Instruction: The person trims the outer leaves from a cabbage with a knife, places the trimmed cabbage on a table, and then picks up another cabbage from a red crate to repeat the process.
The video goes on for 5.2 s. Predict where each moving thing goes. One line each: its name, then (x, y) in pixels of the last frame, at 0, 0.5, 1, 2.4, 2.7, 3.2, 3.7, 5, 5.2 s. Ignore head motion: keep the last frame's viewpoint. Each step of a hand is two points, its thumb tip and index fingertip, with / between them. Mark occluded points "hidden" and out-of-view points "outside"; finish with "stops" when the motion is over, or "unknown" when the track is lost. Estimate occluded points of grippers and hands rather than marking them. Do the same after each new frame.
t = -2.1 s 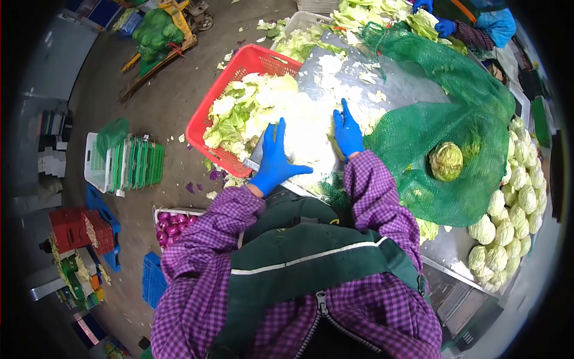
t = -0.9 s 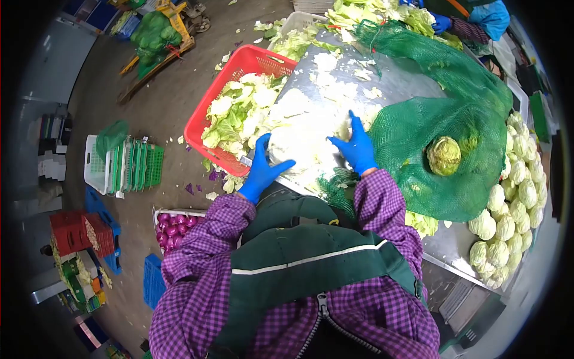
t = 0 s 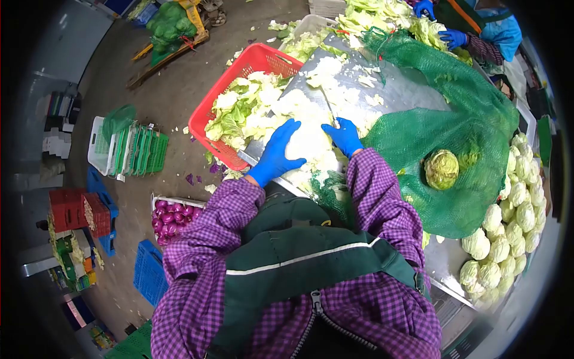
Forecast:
curved knife: (331, 113) (342, 106) (251, 78) (251, 47) (285, 65) (229, 69) (278, 69) (228, 68) (225, 69)
pale white cabbage: (307, 143) (293, 144) (198, 109) (193, 88) (196, 89) (195, 90) (211, 94) (208, 97) (205, 99)
left hand: (304, 164)/(298, 123) (301, 161)/(276, 127) (205, 118)/(184, 103) (204, 102)/(178, 81) (198, 101)/(185, 83) (193, 95)/(194, 85) (191, 94)/(205, 88) (178, 94)/(206, 87) (178, 98)/(204, 92)
right hand: (320, 127)/(327, 124) (326, 125)/(332, 124) (238, 103)/(256, 79) (236, 74)/(240, 75) (267, 82)/(272, 85) (214, 81)/(227, 62) (257, 84)/(274, 77) (220, 85)/(229, 75) (218, 78)/(224, 94)

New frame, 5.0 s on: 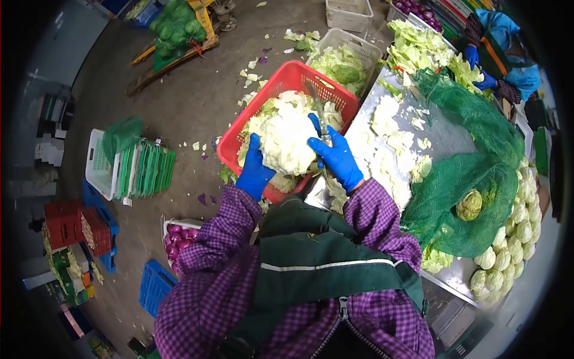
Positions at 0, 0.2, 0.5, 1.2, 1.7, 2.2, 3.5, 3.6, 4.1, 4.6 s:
curved knife: (320, 112) (320, 116) (328, 113) (344, 108) (315, 108) (311, 154) (319, 91) (339, 88) (349, 101) (341, 104)
pale white cabbage: (288, 143) (292, 150) (284, 141) (305, 156) (286, 149) (272, 128) (276, 114) (280, 117) stops
left hand: (243, 133)/(274, 124) (259, 147)/(279, 134) (255, 141)/(279, 127) (267, 144)/(298, 142) (245, 140)/(277, 131) (250, 136)/(255, 122) (288, 148)/(252, 89) (290, 152)/(257, 90) (287, 153)/(260, 101) (250, 126)/(263, 106)
right hand: (315, 136)/(315, 119) (316, 128)/(314, 144) (314, 151)/(315, 121) (340, 118)/(344, 99) (305, 148)/(311, 114) (314, 190)/(307, 181) (295, 134)/(309, 96) (314, 125)/(316, 113) (322, 136)/(322, 134) (311, 135)/(313, 116)

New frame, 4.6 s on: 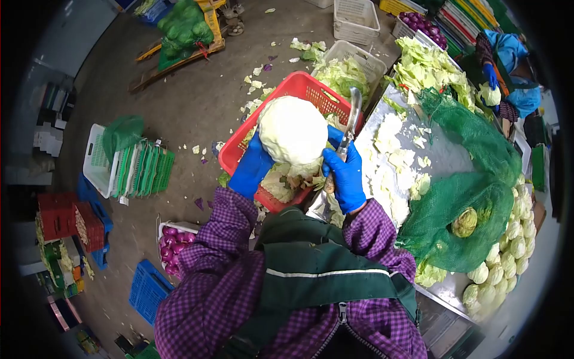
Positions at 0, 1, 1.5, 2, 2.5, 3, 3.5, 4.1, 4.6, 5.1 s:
curved knife: (352, 124) (362, 116) (414, 187) (449, 270) (451, 289) (450, 310) (444, 313) (454, 293) (486, 233) (500, 237)
pale white cabbage: (292, 130) (310, 170) (342, 200) (376, 249) (408, 250) (474, 267) (502, 237) (489, 248) stops
large leafy green cabbage: hidden hidden hidden hidden hidden hidden hidden (490, 234) (487, 220) (489, 223)
small yellow-green cabbage: (464, 222) (464, 222) (464, 222) (464, 222) (464, 222) (464, 222) (464, 222) (461, 218) (440, 215) (440, 215)
left hand: (261, 140)/(273, 119) (300, 208)/(306, 127) (334, 248)/(348, 182) (406, 300)/(416, 272) (431, 289)/(435, 291) (484, 281)/(482, 273) (501, 247)/(506, 236) (480, 232)/(484, 227) (494, 209)/(489, 188) (482, 202)/(481, 204)
right hand: (321, 153)/(323, 134) (342, 144)/(340, 139) (398, 200)/(395, 189) (430, 283)/(427, 274) (435, 301)/(437, 296) (448, 308)/(451, 302) (440, 312)/(441, 309) (446, 297)/(449, 290) (480, 233)/(484, 229) (494, 237)/(500, 232)

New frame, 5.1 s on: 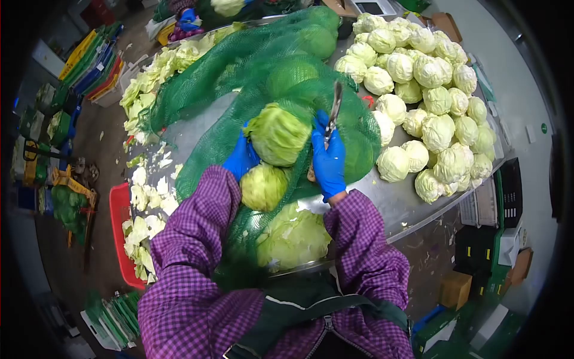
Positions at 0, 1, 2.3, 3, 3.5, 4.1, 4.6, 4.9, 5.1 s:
curved knife: (333, 117) (173, 264) (150, 251) (170, 232) (160, 237) (146, 245) (156, 223) (144, 230) (129, 243)
large leafy green cabbage: (279, 135) (151, 275) (141, 259) (134, 253) (130, 262) (118, 266) (121, 260) stops
left hand: (252, 125)/(268, 122) (134, 279)/(138, 265) (129, 244)/(126, 242) (125, 237)/(126, 236) (120, 249)/(117, 242) (117, 263)/(117, 249) (121, 256)/(118, 239) (122, 260)/(122, 247) (118, 257)/(121, 243)
right hand: (316, 132)/(324, 113) (180, 286)/(178, 262) (161, 265)/(164, 258) (175, 241)/(180, 237) (131, 224)/(136, 228) (146, 256)/(146, 242) (156, 235)/(164, 228) (151, 244)/(157, 232) (136, 252)/(137, 238)

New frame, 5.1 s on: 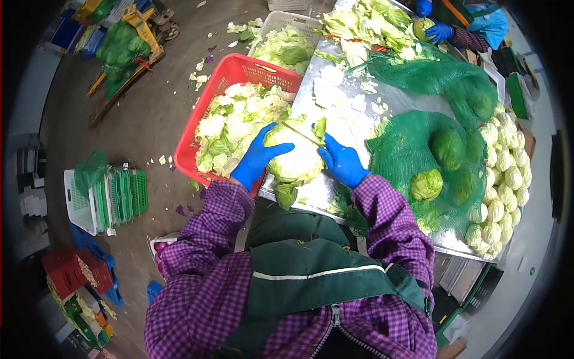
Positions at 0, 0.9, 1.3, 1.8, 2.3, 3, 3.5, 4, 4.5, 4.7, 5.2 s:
curved knife: (303, 135) (302, 130) (324, 123) (300, 121) (335, 115) (311, 107) (344, 117) (337, 116) (330, 116) (350, 123) (338, 84)
large leafy green cabbage: (294, 151) (294, 145) (292, 143) (297, 136) (302, 136) (309, 130) (306, 135) (311, 123) (305, 129) (310, 122) (322, 127)
left hand: (291, 145)/(278, 126) (293, 143)/(276, 124) (284, 152)/(262, 128) (300, 141)/(276, 115) (295, 135)/(266, 113) (318, 129)/(292, 105) (308, 146)/(272, 121) (321, 142)/(293, 101) (313, 145)/(276, 126) (318, 137)/(279, 105) (325, 152)/(304, 106)
right hand: (320, 152)/(321, 136) (318, 144)/(320, 119) (323, 129)/(325, 124) (316, 133)/(314, 108) (338, 131)/(339, 127) (326, 120)/(328, 101) (345, 127)/(350, 127) (326, 129)/(329, 104) (335, 129)/(345, 116) (350, 132)/(360, 114) (341, 98)/(345, 94)

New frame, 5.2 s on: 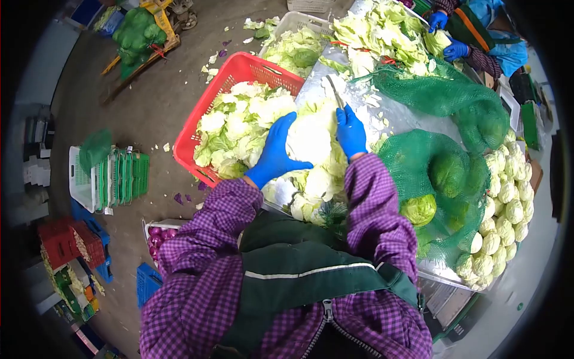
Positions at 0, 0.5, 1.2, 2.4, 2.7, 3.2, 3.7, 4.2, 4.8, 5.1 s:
curved knife: (336, 95) (324, 105) (303, 123) (332, 91) (316, 101) (336, 103) (299, 129) (279, 97) (241, 125) (319, 109)
large leafy green cabbage: (309, 139) (298, 135) (301, 134) (309, 155) (307, 161) (293, 169) (240, 160) (201, 167) (218, 161) (239, 166)
pile of loose cabbage leaves: (318, 180) (318, 180) (318, 180) (334, 162) (332, 163) (325, 155) (280, 142) (247, 137) (238, 122) (238, 122)
left hand: (311, 165)/(294, 116) (304, 147)/(271, 118) (313, 152)/(286, 115) (312, 178)/(298, 136) (309, 187)/(296, 148) (299, 191)/(277, 154) (245, 174)/(216, 144) (188, 180)/(181, 161) (192, 169)/(211, 151) (212, 169)/(227, 156)
right hand: (337, 110)/(343, 105) (351, 128)/(367, 109) (315, 134)/(317, 111) (325, 115)/(336, 90) (318, 125)/(323, 109) (326, 113)/(330, 99) (297, 151)/(304, 127) (267, 127)/(272, 121) (242, 153)/(244, 139) (300, 134)/(303, 130)

